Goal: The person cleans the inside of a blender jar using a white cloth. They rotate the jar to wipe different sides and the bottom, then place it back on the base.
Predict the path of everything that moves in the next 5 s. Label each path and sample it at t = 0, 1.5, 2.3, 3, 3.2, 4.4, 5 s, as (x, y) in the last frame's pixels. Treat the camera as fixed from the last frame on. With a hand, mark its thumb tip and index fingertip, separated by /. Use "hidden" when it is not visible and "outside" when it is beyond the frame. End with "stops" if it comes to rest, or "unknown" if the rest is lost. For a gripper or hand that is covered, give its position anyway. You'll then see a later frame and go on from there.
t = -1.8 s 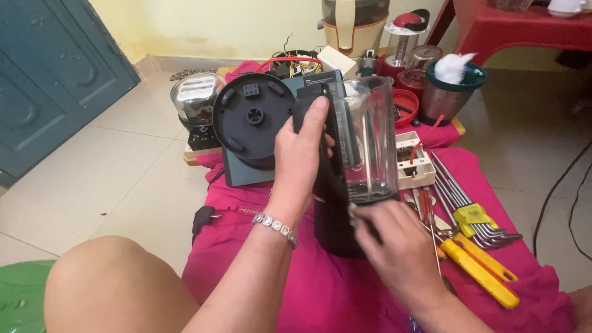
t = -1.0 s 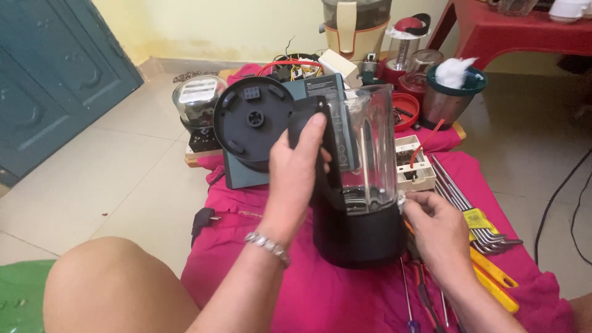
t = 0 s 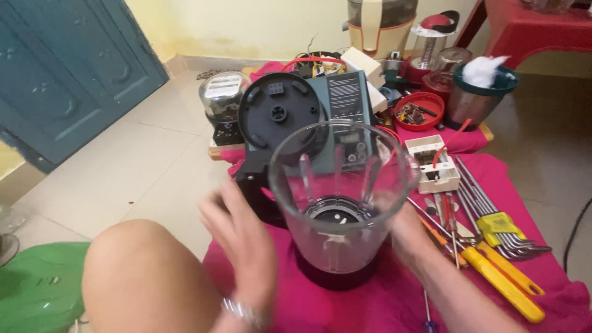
glass blender jar with black handle and base: (339, 205) (358, 185) (363, 183) stops
left hand: (229, 185)/(239, 197) (288, 155)/(311, 144) (296, 169)/(315, 159) (297, 183)/(322, 172) (298, 183)/(327, 170) (300, 185)/(324, 171) (303, 173)/(315, 169)
right hand: (377, 197)/(365, 197) (409, 140)/(414, 145) (391, 140)/(377, 141) (405, 147)/(397, 149) (402, 126)/(356, 164) (420, 196)/(391, 205) (402, 219)/(404, 204)

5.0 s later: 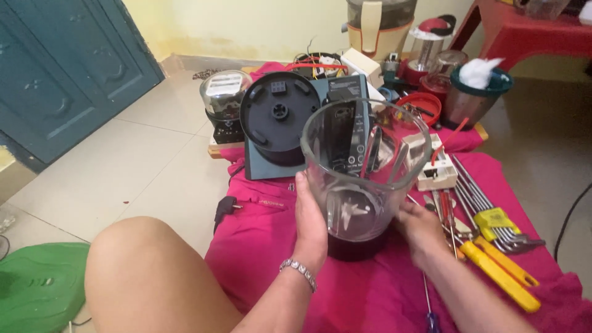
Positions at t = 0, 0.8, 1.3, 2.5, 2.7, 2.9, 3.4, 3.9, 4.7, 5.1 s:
small white cloth wad: hidden hidden (388, 233) (331, 243) (315, 229) (307, 214) (306, 225) (308, 218) (312, 205) (334, 210)
left hand: (300, 169)/(311, 166) (298, 181)/(320, 172) (300, 179)/(321, 171) (330, 254)/(324, 241) (312, 236)/(312, 228) (302, 218)/(305, 208) (301, 231)/(306, 222) (311, 196)/(319, 188) (305, 208)/(312, 198) (304, 176)/(309, 164)
right hand: (395, 216)/(397, 202) (400, 216)/(398, 209) (392, 239)/(390, 235) (355, 268)/(340, 255) (404, 248)/(398, 233) (398, 236)/(393, 223) (399, 231)/(396, 219) (395, 234)/(393, 221) (398, 229)/(395, 216) (400, 231)/(394, 218)

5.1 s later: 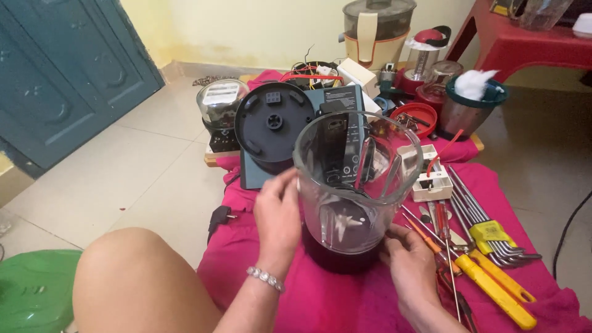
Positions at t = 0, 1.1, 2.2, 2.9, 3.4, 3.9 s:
glass blender jar with black handle and base: (352, 191) (342, 188) (349, 189) (356, 190) (353, 190) (372, 187)
small white cloth wad: (326, 220) (402, 238) hidden hidden hidden hidden
left hand: (295, 187)/(300, 174) (350, 265)/(358, 256) (296, 224)/(297, 208) (303, 226)/(303, 211) (291, 205)/(298, 201) (310, 193)/(321, 187)
right hand: (391, 242)/(386, 228) (404, 235)/(403, 226) (366, 190)/(367, 202) (352, 176)/(345, 188) (384, 185)/(375, 197) (384, 151)/(370, 175)

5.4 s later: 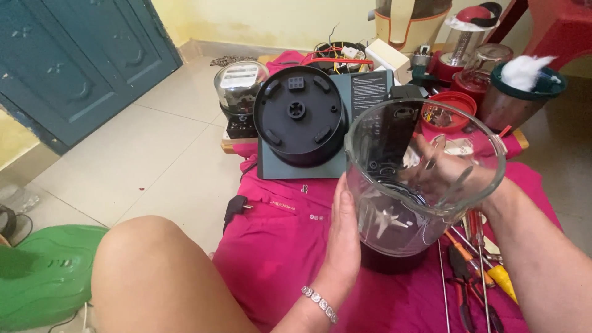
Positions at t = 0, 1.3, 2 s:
left hand: (343, 196)/(345, 174) (348, 205)/(344, 184) (374, 230)/(344, 208)
right hand: (424, 135)/(401, 178) (464, 204)/(429, 209) (427, 252)/(432, 246)

